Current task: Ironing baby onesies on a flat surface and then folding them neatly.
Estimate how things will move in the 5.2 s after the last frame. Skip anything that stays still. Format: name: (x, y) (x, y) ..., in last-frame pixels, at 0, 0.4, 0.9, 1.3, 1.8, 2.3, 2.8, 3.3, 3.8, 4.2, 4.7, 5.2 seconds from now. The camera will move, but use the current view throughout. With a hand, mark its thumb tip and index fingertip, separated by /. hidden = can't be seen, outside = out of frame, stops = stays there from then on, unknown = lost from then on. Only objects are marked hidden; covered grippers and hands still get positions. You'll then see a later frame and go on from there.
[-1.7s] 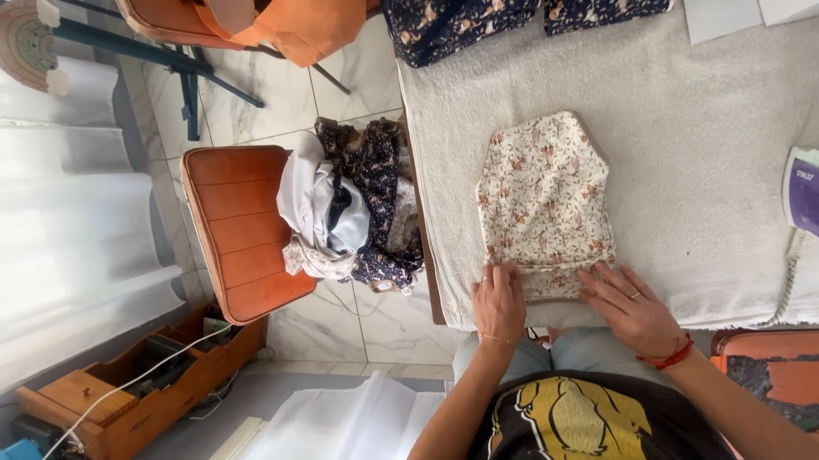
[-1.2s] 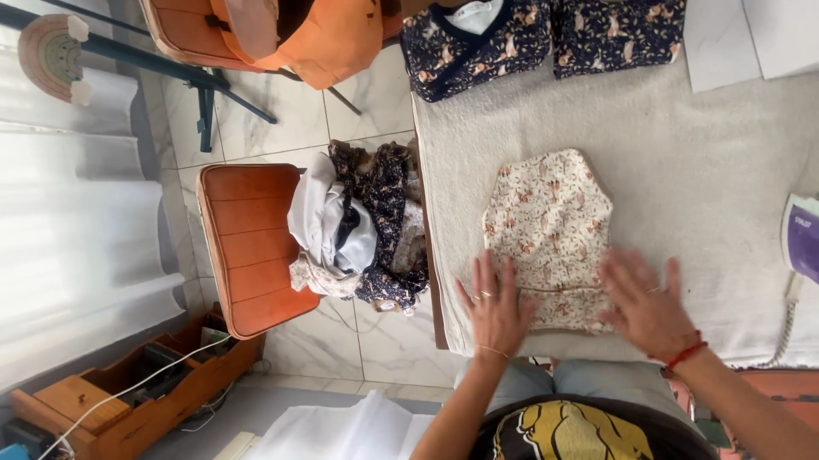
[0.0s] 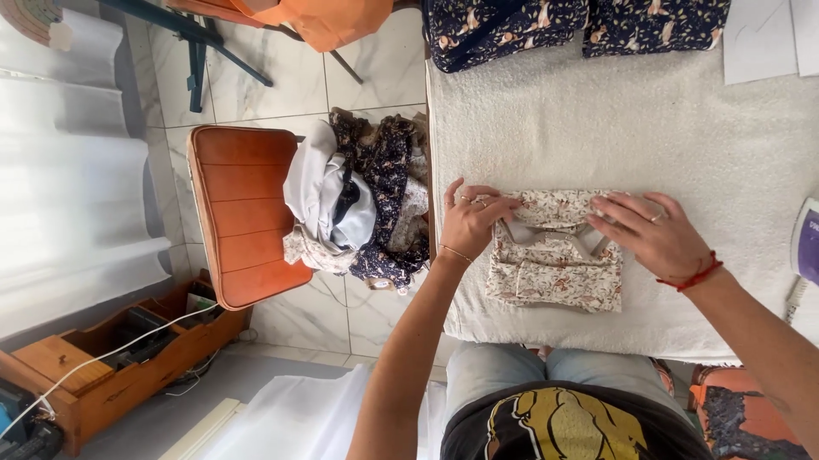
cream floral baby onesie: (555, 249) (559, 249) (564, 226) (564, 213) (564, 194) (494, 94) stops
cream floral baby onesie: (315, 250) (315, 250) (315, 250) (315, 250) (315, 250) (315, 250) (315, 250) (315, 244) (232, 258) (270, 343) (478, 299) (525, 297)
left hand: (495, 206)/(515, 209) (493, 270)/(534, 243) (496, 237)/(497, 249) (491, 201)/(478, 200) (505, 189)/(483, 191) (427, 112)/(430, 88) (327, 232)/(318, 231) (333, 245)/(329, 248) (201, 292)/(206, 294) (190, 390)/(177, 381) (485, 371)/(467, 373) (585, 372)/(568, 374)
right hand: (620, 219)/(588, 217) (637, 261)/(589, 246) (634, 239)/(615, 236) (610, 207)/(629, 209) (598, 179)/(618, 179) (563, 74)/(562, 60) (523, 185)/(521, 161) (328, 276)/(328, 270) (282, 263)/(281, 250) (271, 328)/(273, 320) (511, 366)/(510, 333) (578, 378)/(582, 334)

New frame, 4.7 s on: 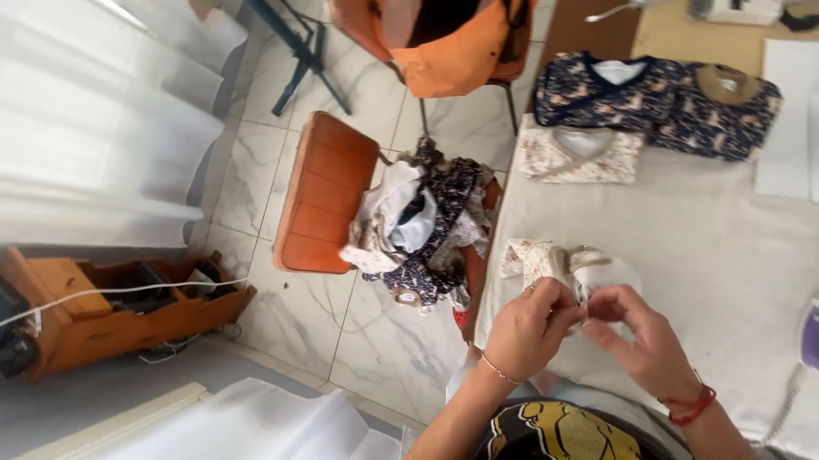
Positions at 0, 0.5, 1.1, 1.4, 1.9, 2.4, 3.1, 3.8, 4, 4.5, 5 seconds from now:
cream floral baby onesie: (561, 275) (582, 305) (597, 313) (593, 311) (625, 339) (623, 344) (676, 326) (649, 271) (652, 277) (650, 274) (657, 273)
purple and white steam iron: (810, 336) (810, 336) (810, 336) (810, 336) (810, 336) (810, 336) (810, 336) (810, 336) (810, 336) (810, 336) (806, 356)
left hand: (577, 310)/(560, 311) (636, 359)/(620, 361) (645, 372)/(631, 369) (646, 376)/(636, 374) (515, 317)/(521, 328) (612, 312)/(619, 311) (590, 250)/(584, 245) (636, 349)/(636, 350) (658, 380)/(649, 374) (641, 401)/(646, 371) (638, 321)/(637, 317)
right hand: (586, 327)/(584, 305) (621, 377)/(625, 346) (645, 374)/(656, 373) (637, 378)/(650, 396) (761, 379)/(750, 395) (669, 381)/(655, 332) (753, 303)/(772, 309) (771, 317)/(747, 304) (775, 328)/(768, 323) (816, 389)/outside (794, 377)/(803, 382)

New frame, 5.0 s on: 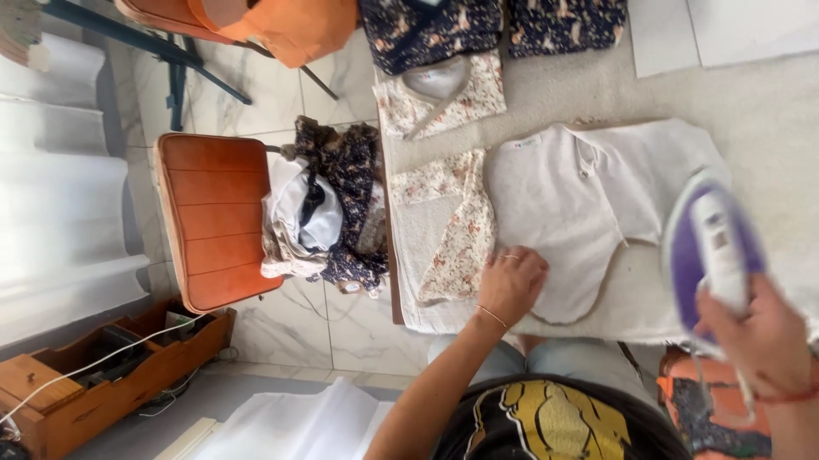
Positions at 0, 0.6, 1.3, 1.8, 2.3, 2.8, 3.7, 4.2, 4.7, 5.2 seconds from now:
cream floral baby onesie: (557, 211) (562, 209) (548, 209) (545, 215) (556, 212) (550, 209) (586, 206) (575, 199) (548, 204) (555, 200)
purple and white steam iron: (714, 262) (558, 195) (546, 284) (548, 229) (514, 269) (547, 245) (533, 245) (616, 215) (597, 199) (506, 197)
left hand: (543, 272)/(542, 268) (508, 248)/(484, 209) (440, 247)/(462, 217) (532, 311)/(534, 323) (492, 319)/(490, 322) (467, 273)/(465, 275) (566, 127)/(546, 112) (610, 138)/(619, 115) (488, 169)/(470, 150) (458, 155)/(451, 161)
right hand: (700, 292)/(714, 290) (540, 207)/(555, 217) (559, 316)/(571, 305) (552, 246)/(572, 233) (501, 293)/(531, 291) (527, 257)/(553, 257) (510, 265)/(536, 272) (577, 225)/(591, 244) (559, 215)/(577, 238) (479, 202)/(505, 219)

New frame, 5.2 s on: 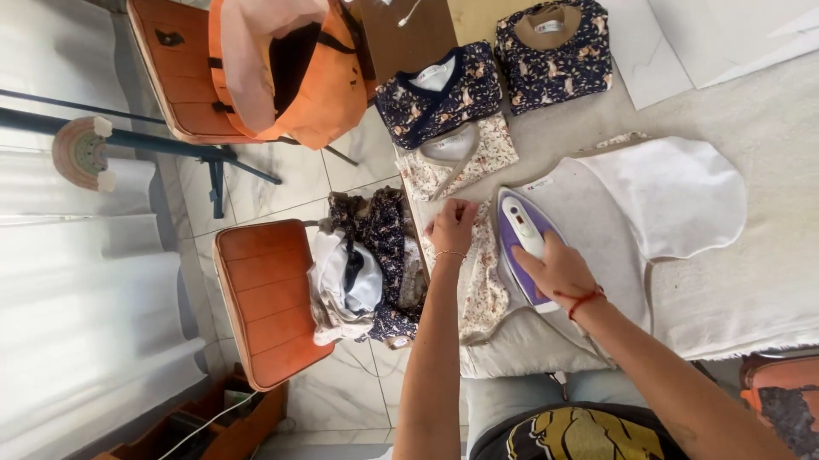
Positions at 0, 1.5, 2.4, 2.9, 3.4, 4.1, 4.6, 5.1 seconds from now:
cream floral baby onesie: (576, 230) (582, 240) (572, 247) (570, 248) (581, 247) (593, 230) (602, 229) (585, 237)
purple and white steam iron: (529, 245) outside outside stops
left hand: (476, 205)/(470, 211) (677, 237)/(667, 238) (543, 308)/(541, 288) (534, 308)/(553, 305) (569, 319)/(549, 276) (596, 152)/(586, 146) (605, 253)/(585, 204) (597, 305)/(565, 265)
right hand: (505, 251)/(532, 260) outside (643, 280)/(647, 263) (645, 275)/(629, 265) (677, 274)/(657, 262) (658, 250)/(672, 254) (678, 314)/(683, 300) (810, 286)/outside

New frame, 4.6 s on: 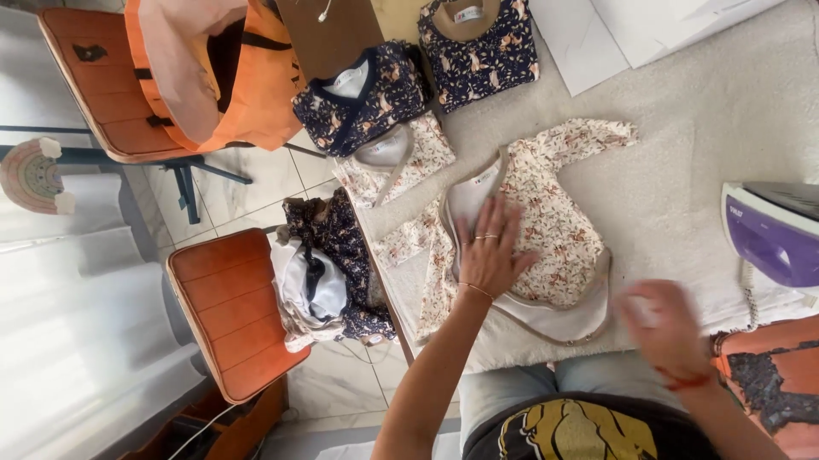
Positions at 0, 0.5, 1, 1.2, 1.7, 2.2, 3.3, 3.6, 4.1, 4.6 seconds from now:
cream floral baby onesie: (531, 230) (514, 240) (492, 246) (489, 243) (505, 242) (505, 242) (507, 248) (503, 246) stops
purple and white steam iron: (773, 233) (765, 237) (524, 221) (515, 237) (492, 301) (515, 288) (727, 205) (712, 244) stops
left hand: (540, 253)/(519, 201) (533, 307)/(500, 268) (505, 301)/(482, 267) (493, 300)/(474, 269) (445, 307)/(453, 282) (434, 315)/(447, 302) (421, 300)/(420, 289) (406, 313)/(402, 302) (373, 315)/(380, 324) (388, 314)/(394, 315)
right hand: (619, 306)/(625, 291) (744, 276)/(766, 286) (516, 228)/(539, 238) (503, 241)/(530, 250) (483, 294)/(514, 296) (510, 274)/(542, 279) (734, 225)/(734, 231) (746, 298)/(713, 286) (537, 269)/(548, 272) (576, 247)/(574, 240)

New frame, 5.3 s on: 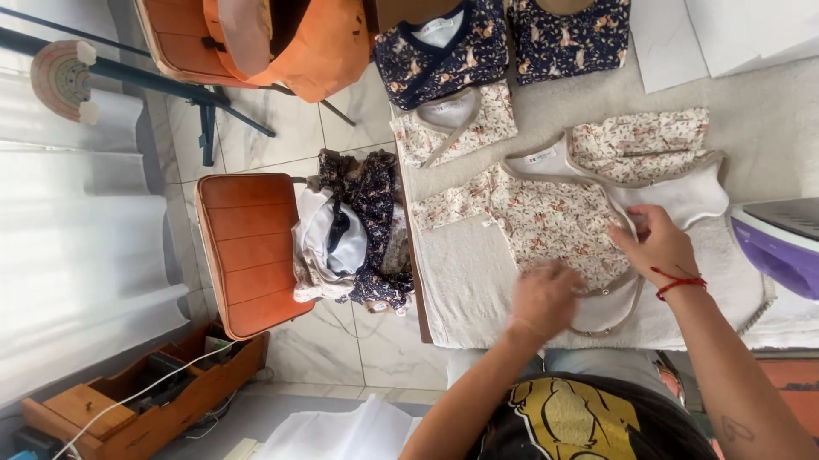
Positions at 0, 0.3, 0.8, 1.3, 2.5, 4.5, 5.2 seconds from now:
purple and white steam iron: (781, 243) (781, 243) (781, 243) (791, 244) (518, 199) (791, 231) outside
left hand: (572, 290)/(582, 282) (522, 286)/(524, 280) (561, 286)/(576, 282) (587, 312)/(601, 273) (467, 177)/(456, 187) (553, 290)/(564, 291) (554, 271)/(555, 271)
right hand: (609, 230)/(628, 214) (628, 236)/(639, 222) (735, 301)/(770, 321) (760, 279)/(787, 268) (499, 214)/(534, 217) outside (739, 326)/(780, 335)

